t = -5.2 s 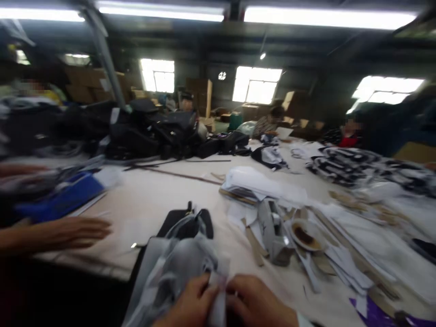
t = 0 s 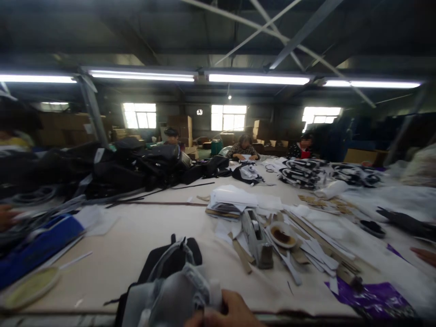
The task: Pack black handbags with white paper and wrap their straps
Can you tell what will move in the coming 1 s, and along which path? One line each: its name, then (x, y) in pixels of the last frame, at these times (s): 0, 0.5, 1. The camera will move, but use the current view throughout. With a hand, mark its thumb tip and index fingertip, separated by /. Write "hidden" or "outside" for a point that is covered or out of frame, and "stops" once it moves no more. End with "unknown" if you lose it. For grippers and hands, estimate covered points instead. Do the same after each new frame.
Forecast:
black handbag with wrapped straps: (167, 292) (172, 316) outside
right hand: (209, 315)/(206, 308) (209, 310)/(210, 311) (211, 312)/(216, 319)

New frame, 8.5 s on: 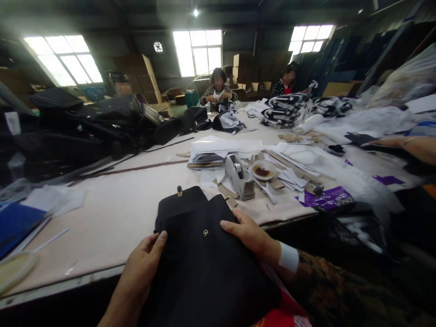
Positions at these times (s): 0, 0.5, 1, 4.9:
black handbag with wrapped straps: (204, 262) (201, 264) (204, 269) (183, 239)
left hand: (168, 230)/(167, 233) (163, 238)/(159, 244) (205, 213)/(197, 203) (211, 214)/(210, 208)
right hand: (220, 224)/(219, 219) (220, 234)/(224, 232) (214, 236)/(219, 235) unknown

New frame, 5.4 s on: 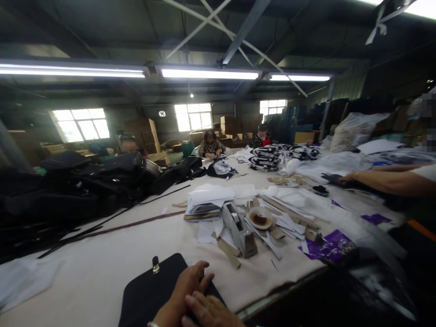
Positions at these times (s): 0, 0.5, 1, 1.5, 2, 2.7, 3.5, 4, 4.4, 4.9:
black handbag with wrapped straps: (170, 307) outside outside outside outside outside outside outside outside outside
right hand: outside/(176, 312) outside outside outside/(166, 314) outside outside outside outside/(132, 326) outside outside

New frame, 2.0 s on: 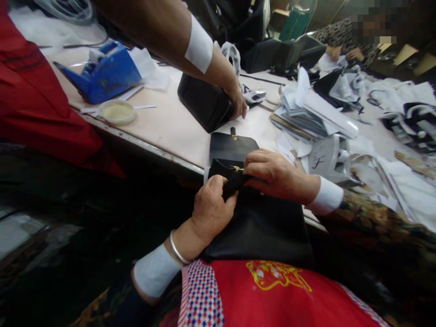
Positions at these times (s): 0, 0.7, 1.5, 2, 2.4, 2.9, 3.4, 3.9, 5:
black handbag with wrapped straps: (249, 207) (249, 202) (245, 211) (249, 207) (254, 203) (243, 201) (252, 199) (257, 207) (244, 203)
left hand: (232, 192)/(228, 187) (220, 224)/(209, 206) (205, 229)/(202, 237) (222, 191)/(220, 197) (224, 192)/(218, 196) (215, 189)/(207, 195) (222, 186)/(213, 197) (221, 186)/(210, 194) (220, 167)/(215, 171)
right hand: (242, 182)/(246, 182) (224, 168)/(231, 164) (213, 160)/(223, 161) (235, 169)/(236, 152) (288, 210)/(292, 214) (290, 211)/(288, 213) (290, 202)/(289, 206) (314, 257)/(317, 258) (271, 175)/(272, 173)

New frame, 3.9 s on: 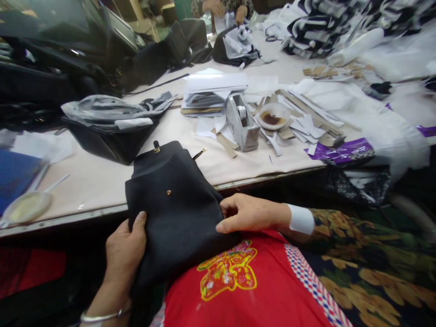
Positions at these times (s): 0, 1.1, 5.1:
black handbag with wrapped straps: (176, 213) (190, 210) (165, 152)
left hand: (144, 214)/(145, 225) (137, 198)/(142, 202) unknown
right hand: (220, 231)/(229, 227) (187, 173)/(192, 169) (275, 80)/(276, 76)

